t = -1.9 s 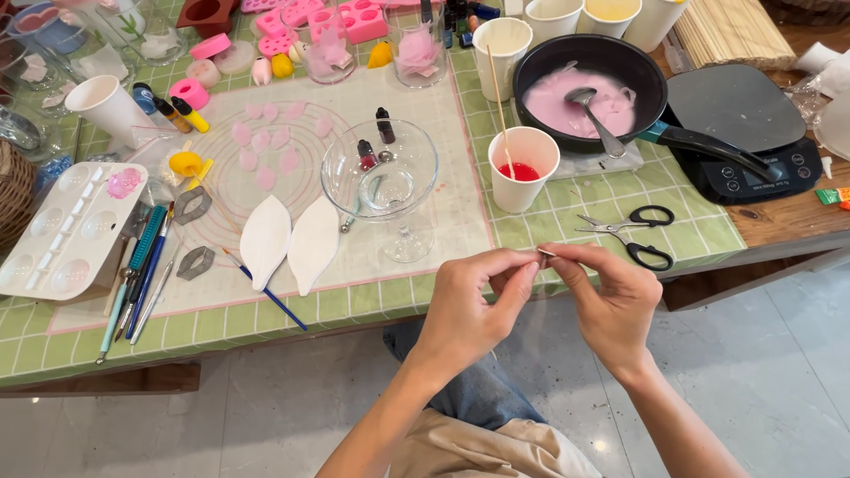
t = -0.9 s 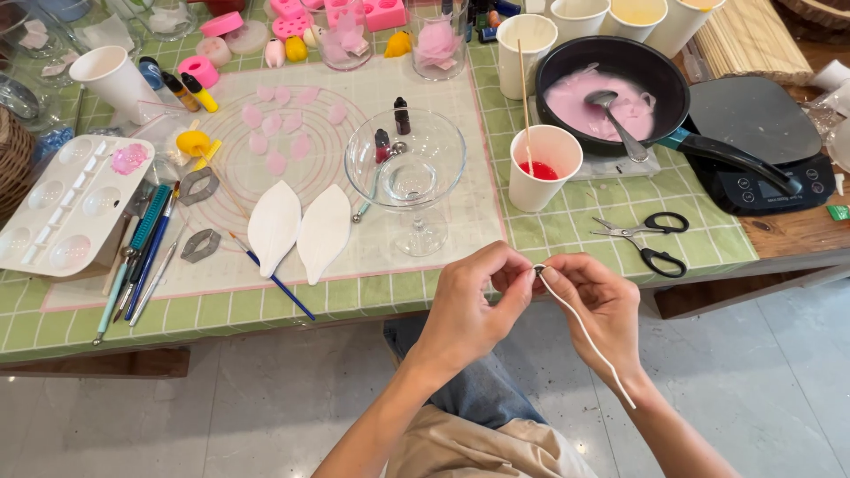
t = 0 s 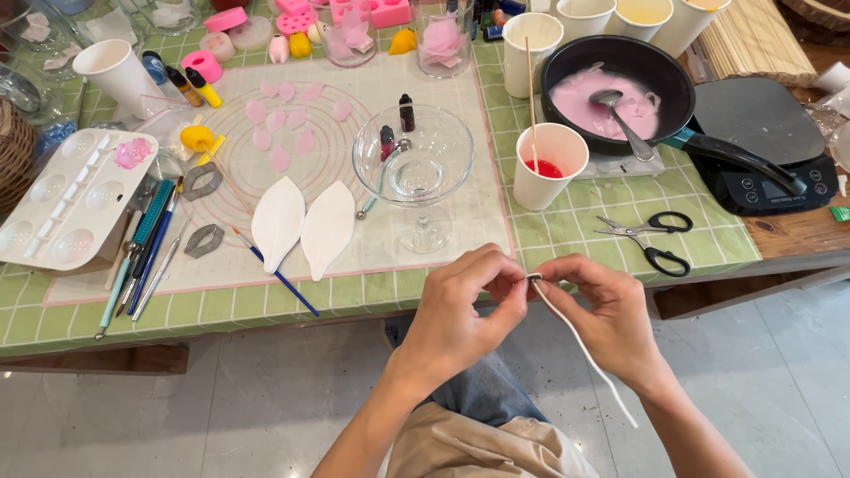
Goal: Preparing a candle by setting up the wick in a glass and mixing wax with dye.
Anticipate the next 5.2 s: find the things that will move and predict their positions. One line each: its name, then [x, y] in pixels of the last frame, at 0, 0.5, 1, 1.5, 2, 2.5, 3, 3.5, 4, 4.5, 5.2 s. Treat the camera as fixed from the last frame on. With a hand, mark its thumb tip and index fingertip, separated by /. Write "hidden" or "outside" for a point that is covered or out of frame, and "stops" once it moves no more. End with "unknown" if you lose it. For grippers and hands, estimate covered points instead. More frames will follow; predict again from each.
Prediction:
white candle wick with metal tab: [586, 351] [593, 299] [602, 256] [601, 257] [606, 265] [605, 269] [550, 261] [636, 231] [645, 235] [541, 197] [404, 147]
small white sticker backing: hidden hidden hidden hidden hidden hidden [531, 270] [515, 243] [534, 236] [551, 231] [551, 231]
left hand: [523, 290]/[517, 285] [510, 261]/[503, 257] [521, 271]/[523, 264] [522, 274]/[525, 264] [519, 274]/[524, 261] [516, 275]/[516, 269] [522, 280]/[526, 275] [514, 249]/[513, 251] [541, 241]/[542, 233] [505, 127]/[495, 87] [403, 120]/[387, 126]
right hand: [543, 291]/[539, 277] [531, 276]/[537, 249] [544, 269]/[539, 257] [544, 268]/[538, 256] [541, 268]/[540, 252] [538, 270]/[539, 255] [549, 264]/[536, 268] [612, 236]/[604, 244] [579, 249]/[575, 236] [475, 158]/[478, 134] [425, 176]/[427, 169]

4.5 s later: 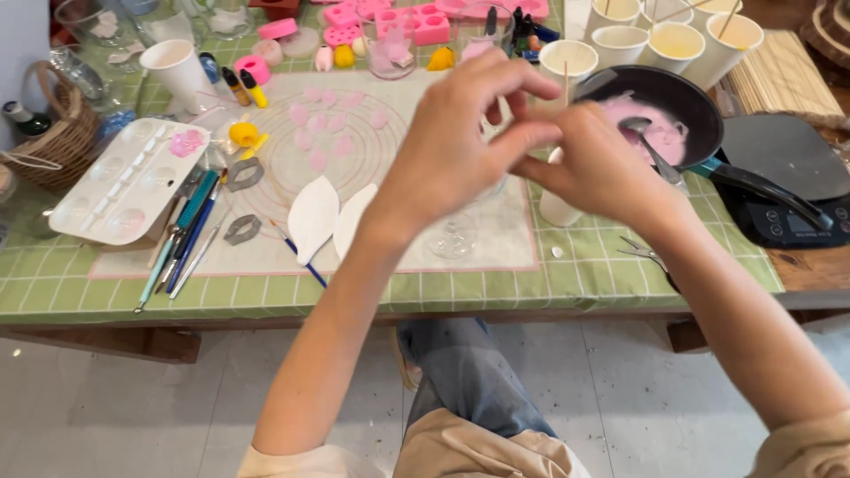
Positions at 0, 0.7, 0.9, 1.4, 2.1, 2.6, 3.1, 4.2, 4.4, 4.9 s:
white candle wick with metal tab: [576, 204] [447, 148] [445, 149] [445, 152] [446, 152] [447, 152] [451, 153] [468, 164] [461, 168] [451, 171]
left hand: [555, 131]/[548, 94] [451, 122]/[435, 126] [447, 126]/[432, 130] [443, 123]/[434, 131] [444, 124]/[431, 132] [443, 127]/[431, 133] [444, 129]/[433, 131] [460, 141]/[452, 141] [462, 154]/[452, 139] [442, 169]/[437, 149]
right hand: [515, 162]/[519, 140] [462, 178]/[464, 172] [461, 185]/[463, 176] [461, 184]/[471, 171] [462, 185]/[469, 180] [466, 185]/[469, 181] [469, 187]/[470, 183] [476, 190]/[463, 172] [499, 140]/[474, 139] [464, 193]/[455, 179]

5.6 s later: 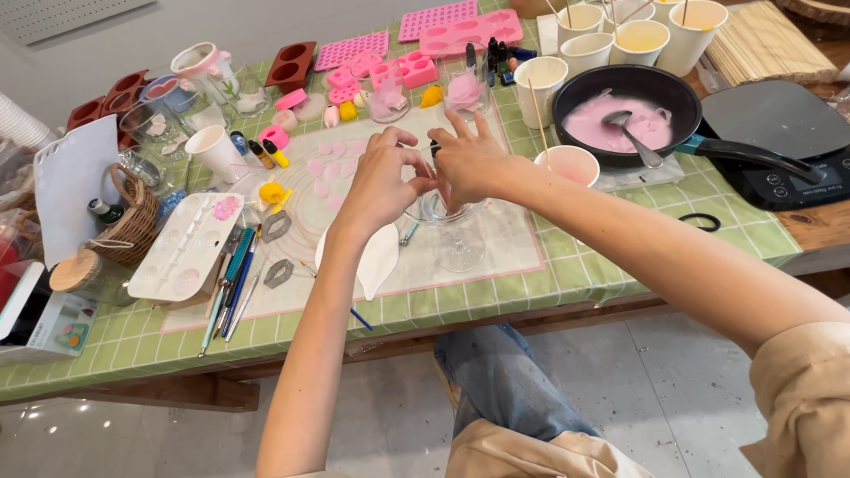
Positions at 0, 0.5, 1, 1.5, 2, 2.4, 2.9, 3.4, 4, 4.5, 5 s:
white candle wick with metal tab: [440, 194] [441, 197] [442, 198] [442, 197] [442, 198] [444, 199] [444, 200] [443, 203] [441, 203] [408, 190] [394, 171]
clear stemmed glass bowl: [449, 210] [449, 210] [449, 210] [449, 210] [449, 210] [449, 210] [449, 210] [449, 210] [449, 210] [437, 190] [417, 174]
left hand: [433, 192]/[429, 183] [438, 188]/[430, 185] [436, 188]/[431, 183] [437, 190]/[431, 184] [436, 188]/[431, 184] [436, 189]/[431, 187] [437, 191]/[432, 188] [440, 192]/[432, 185] [438, 197]/[430, 176] [395, 173]/[403, 168] [377, 153]/[382, 151]
right hand: [457, 215]/[447, 196] [452, 213]/[448, 186] [456, 211]/[449, 190] [455, 212]/[452, 192] [455, 213]/[454, 192] [455, 210]/[453, 191] [454, 209]/[452, 188] [453, 211]/[448, 190] [485, 145]/[476, 128] [569, 246]/[559, 247] [591, 226]/[590, 221]

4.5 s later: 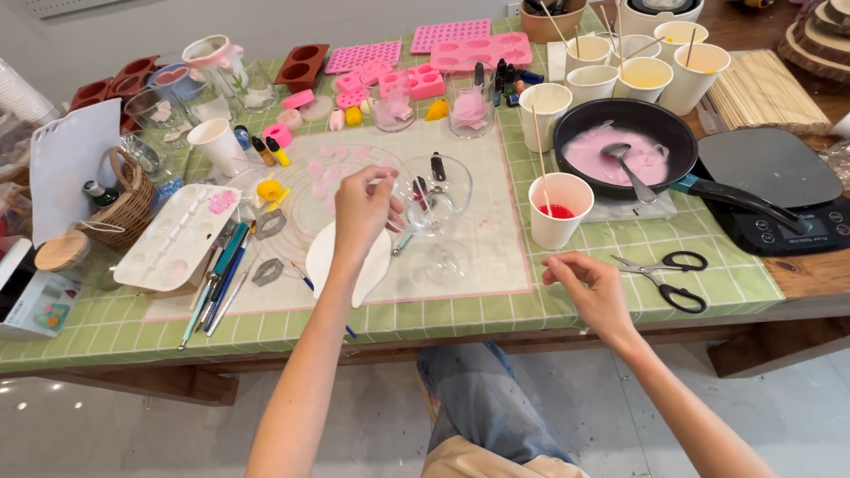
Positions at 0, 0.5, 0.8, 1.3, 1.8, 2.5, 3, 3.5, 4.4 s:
white candle wick with metal tab: [402, 197] [390, 177] [404, 174] stops
clear stemmed glass bowl: [430, 199] [413, 182] stops
paper cup of red wax: [559, 210] [559, 210] [559, 210] [559, 210] [559, 210] [553, 215] [541, 236] [543, 238] [512, 233]
wooden stirring stick: [542, 162] [542, 162] [542, 162] [542, 162] [542, 162] [532, 180] [500, 220] [502, 224] [479, 214]
left hand: [391, 179]/[399, 175] [374, 158]/[379, 157] [398, 199]/[399, 191] [471, 241]/[468, 214] [471, 240]/[464, 213] [507, 198]/[497, 177] [518, 213]/[511, 217] [520, 223]/[521, 220] [396, 272]/[396, 265]
right hand: [555, 264]/[546, 264] [578, 246]/[577, 241] [610, 221]/[618, 215] [604, 216]/[612, 198] [608, 212]/[609, 199] [534, 239]/[568, 195] [520, 258]/[550, 208] [521, 261]/[550, 211] [560, 245]/[591, 192]

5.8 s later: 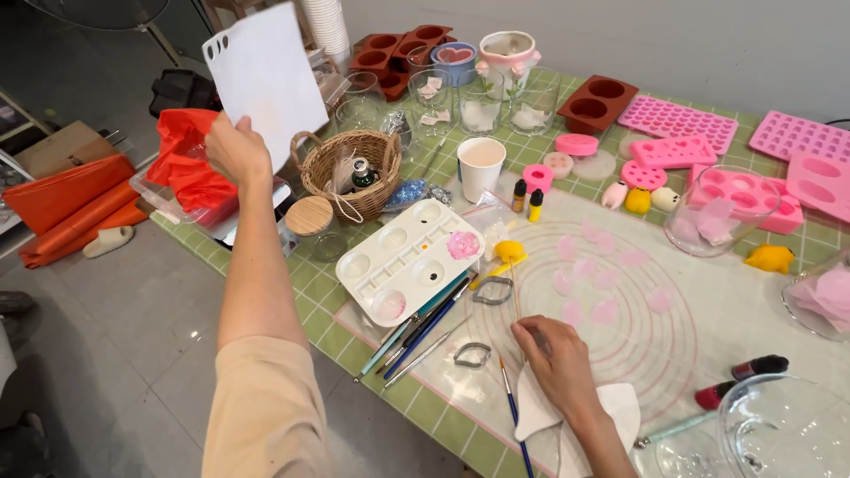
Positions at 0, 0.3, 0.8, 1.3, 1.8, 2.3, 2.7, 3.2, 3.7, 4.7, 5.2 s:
white paper sheet: [266, 82] [264, 106] [310, 114] [311, 120] [311, 120] [311, 120] [311, 120] [311, 120] [311, 120] hidden hidden
green glass bottle with label: [364, 177] [364, 177] [364, 177] [363, 173] [378, 164] [388, 153] [369, 170] [512, 243] outside outside outside
silver bottle cap: [360, 165] [360, 165] [360, 165] [359, 165] [360, 129] [377, 112] [346, 135] [506, 194] [826, 435] outside outside
left hand: [244, 122]/[239, 118] [246, 142]/[236, 141] [363, 151]/[375, 130] [368, 181]/[364, 170] [368, 136]/[376, 134] [402, 116]/[378, 122] [371, 123]/[358, 129] [525, 203]/[529, 211] outside outside outside
right hand: [518, 331]/[522, 327] [519, 327]/[524, 324] [530, 326]/[530, 323] [528, 324]/[528, 324] [528, 323]/[529, 325] [527, 322]/[527, 322] [522, 322]/[524, 325] [543, 313]/[542, 302] [676, 472]/[712, 438] outside outside

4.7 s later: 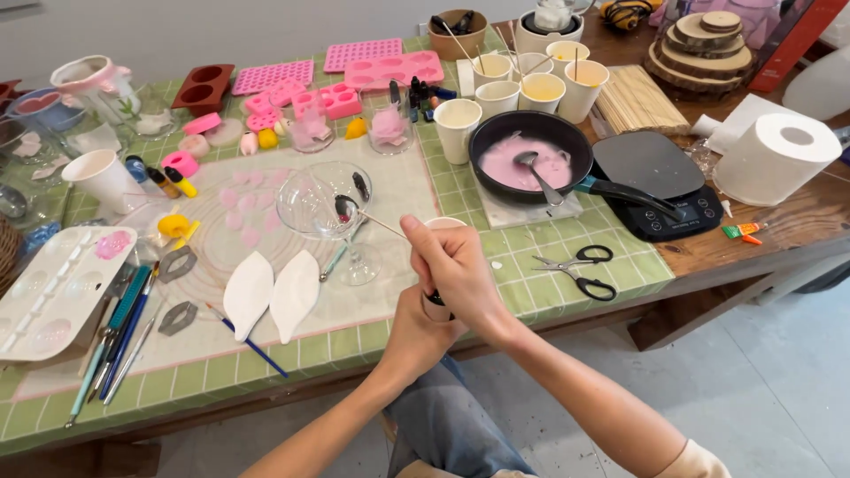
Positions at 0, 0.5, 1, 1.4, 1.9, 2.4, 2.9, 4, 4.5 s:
green glass bottle with label: [436, 304] [445, 332] [438, 305] [437, 292] [409, 240] [427, 217] [451, 206] stops
silver bottle cap: [372, 252] [446, 303] [436, 282] [454, 245] [505, 207] [495, 230] stops
left hand: [467, 313]/[453, 313] [466, 365]/[457, 356] [465, 328]/[452, 311] [457, 313]/[434, 287] [425, 249]/[405, 229] [447, 224]/[419, 202] [471, 217]/[449, 190] [467, 214]/[444, 186] [464, 213]/[442, 185]
right hand: [411, 222]/[432, 281] [428, 277]/[419, 283] [425, 311]/[419, 261] [458, 259]/[437, 247] [503, 210]/[499, 198] [499, 234]/[496, 221] [497, 233]/[494, 222] stops

